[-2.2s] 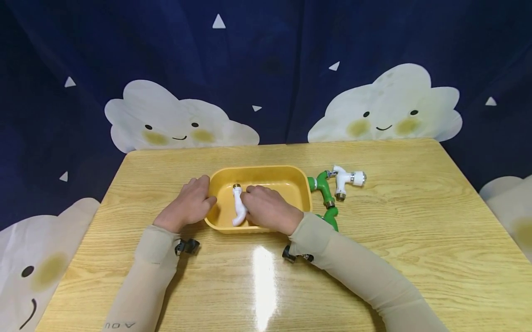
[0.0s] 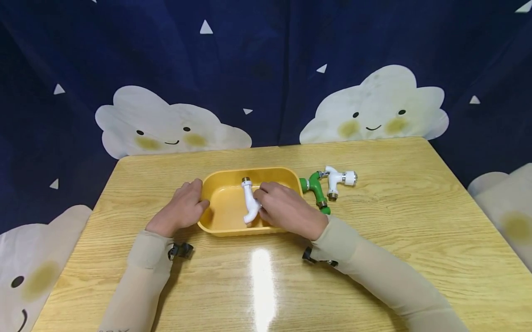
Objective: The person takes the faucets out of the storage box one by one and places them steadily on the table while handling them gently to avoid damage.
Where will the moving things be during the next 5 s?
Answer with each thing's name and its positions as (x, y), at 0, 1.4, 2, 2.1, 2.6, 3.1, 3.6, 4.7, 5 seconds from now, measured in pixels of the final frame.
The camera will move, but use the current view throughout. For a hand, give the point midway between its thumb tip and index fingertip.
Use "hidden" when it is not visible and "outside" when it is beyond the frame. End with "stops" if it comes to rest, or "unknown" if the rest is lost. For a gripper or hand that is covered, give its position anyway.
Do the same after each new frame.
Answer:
white plastic faucet: (252, 204) (264, 201) (270, 200) (270, 200) (273, 201) (277, 202) (281, 201) (294, 200) (298, 198)
right hand: (261, 204) (273, 202) (279, 201) (280, 201) (283, 201) (286, 202) (290, 202) (304, 201) (307, 199)

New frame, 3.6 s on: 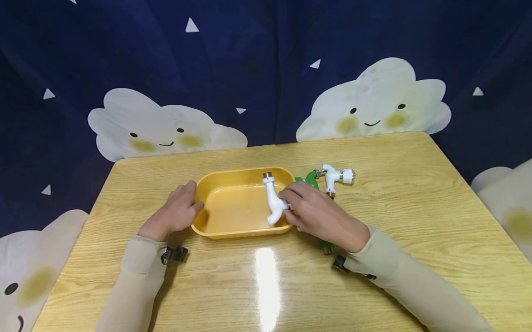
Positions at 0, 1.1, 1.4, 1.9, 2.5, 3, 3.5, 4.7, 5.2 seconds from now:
white plastic faucet: (275, 202) (288, 201) (293, 199) (297, 197) (304, 197) (308, 197) (307, 197) (316, 201) (318, 205)
right hand: (285, 203) (299, 202) (302, 199) (306, 199) (314, 198) (319, 198) (319, 196) (325, 202) (329, 206)

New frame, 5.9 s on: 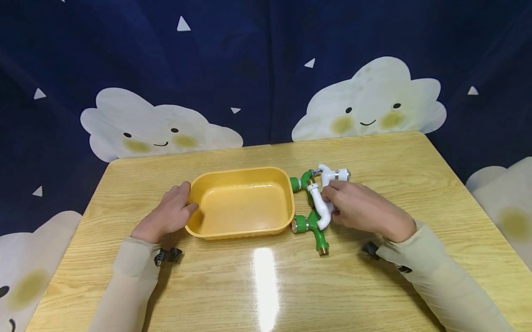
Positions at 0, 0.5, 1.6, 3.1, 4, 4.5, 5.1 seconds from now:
white plastic faucet: (322, 207) (327, 208) (333, 218) (333, 222) stops
right hand: (334, 209) (338, 211) (344, 220) (348, 223) stops

